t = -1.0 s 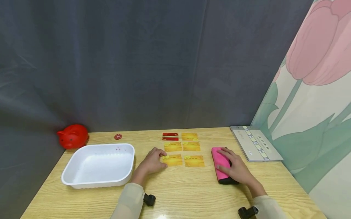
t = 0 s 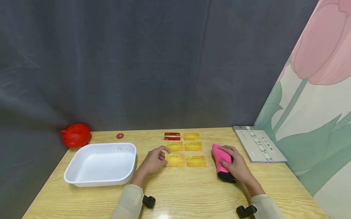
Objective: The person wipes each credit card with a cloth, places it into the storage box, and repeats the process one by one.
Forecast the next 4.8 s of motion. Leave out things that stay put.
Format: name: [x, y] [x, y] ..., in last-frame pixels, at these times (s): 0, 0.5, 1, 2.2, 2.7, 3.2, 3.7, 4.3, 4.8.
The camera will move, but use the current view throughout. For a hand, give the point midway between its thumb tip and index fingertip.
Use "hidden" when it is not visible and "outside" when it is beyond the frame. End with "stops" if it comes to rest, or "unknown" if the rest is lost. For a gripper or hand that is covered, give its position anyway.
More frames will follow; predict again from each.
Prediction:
pink cloth with black edge: [223, 162] [220, 153] [199, 150] [188, 158] [201, 150] [201, 145] [202, 146] [199, 147] [200, 147]
yellow credit card: [175, 160] [177, 148] [177, 144] [174, 146] [176, 143] [175, 140] [174, 137] stops
left hand: [173, 158] [176, 147] [176, 143] [179, 143] [175, 141] [173, 140] [170, 138] stops
right hand: [223, 154] [219, 145] [199, 143] [187, 152] [200, 143] [201, 138] [202, 138] [199, 141] [199, 140]

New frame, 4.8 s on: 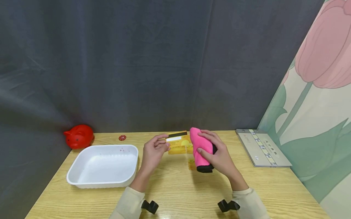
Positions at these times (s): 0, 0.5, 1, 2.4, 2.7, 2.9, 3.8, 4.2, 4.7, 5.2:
pink cloth with black edge: [202, 150] [198, 152] [189, 159] [207, 147] stops
yellow credit card: [177, 139] [178, 142] [175, 144] [161, 136] [141, 138] [133, 141] [121, 155] [123, 158] stops
left hand: [173, 140] [175, 141] [179, 142] [156, 135] [135, 136] [126, 138] [116, 151] [118, 153] stops
right hand: [202, 143] [197, 145] [187, 152] [208, 139] stops

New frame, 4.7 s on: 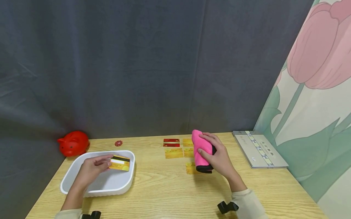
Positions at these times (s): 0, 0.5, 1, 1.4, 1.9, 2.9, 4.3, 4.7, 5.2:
pink cloth with black edge: [202, 151] [203, 151] [203, 150] [206, 149] [209, 148] [213, 147] [212, 148] [211, 148] [207, 149]
yellow credit card: [120, 163] [119, 164] [120, 167] [122, 170] stops
yellow credit card: [174, 153] [174, 153] [174, 153] [174, 153] [174, 153] [174, 153] [173, 150] [176, 145] [178, 140]
left hand: [116, 160] [115, 160] [113, 161] [121, 157] [151, 150] [174, 152] [171, 150] [173, 144] [174, 140]
right hand: [203, 143] [203, 143] [204, 142] [206, 141] [211, 139] [213, 139] [212, 139] [212, 139] [208, 141]

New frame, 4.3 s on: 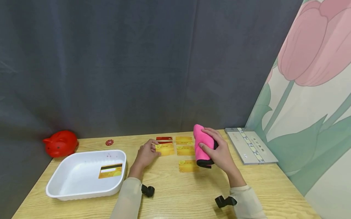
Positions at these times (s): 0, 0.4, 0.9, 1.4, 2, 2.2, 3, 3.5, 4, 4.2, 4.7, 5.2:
pink cloth with black edge: [204, 146] [203, 146] [200, 147] [189, 153] [180, 161] [179, 161] [196, 149] stops
yellow credit card: [165, 149] [168, 144] [170, 140] [168, 145] [165, 148] [165, 147] [167, 142] [165, 139] [161, 137] [162, 139] [162, 139] [165, 142]
left hand: [164, 149] [166, 142] [166, 139] [167, 145] [171, 147] [171, 146] [163, 142] [160, 141] [157, 141] [157, 141] [157, 140] [161, 142]
right hand: [205, 137] [204, 137] [200, 139] [189, 146] [178, 154] [178, 154] [196, 142] [198, 141] [198, 141] stops

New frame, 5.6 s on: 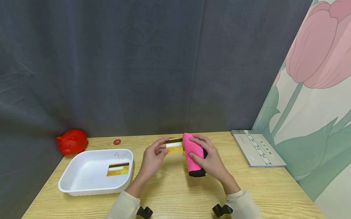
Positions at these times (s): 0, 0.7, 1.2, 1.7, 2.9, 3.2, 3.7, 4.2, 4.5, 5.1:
pink cloth with black edge: [194, 155] [184, 164] [193, 156] [204, 150] stops
yellow credit card: [174, 146] [170, 149] [175, 147] [173, 144] [119, 150] [115, 154] [119, 162] [120, 161] [119, 162] [116, 175]
left hand: [173, 144] [177, 146] [174, 145] [169, 143] [111, 146] [109, 150] [115, 157] stops
right hand: [193, 148] [181, 157] [192, 149] [204, 142] stops

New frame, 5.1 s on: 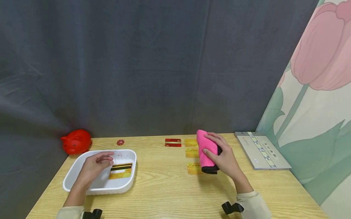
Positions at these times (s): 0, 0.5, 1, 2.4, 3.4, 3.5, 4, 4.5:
pink cloth with black edge: [208, 151] [209, 150] [214, 149] stops
red credit card: [173, 142] [173, 142] [173, 142] [173, 142] [173, 143] [173, 143] [175, 140] [181, 133]
left hand: [117, 158] [140, 150] [170, 142] [172, 141] [172, 145] [172, 144] [172, 137] [176, 132]
right hand: [208, 143] [210, 142] [215, 140] stops

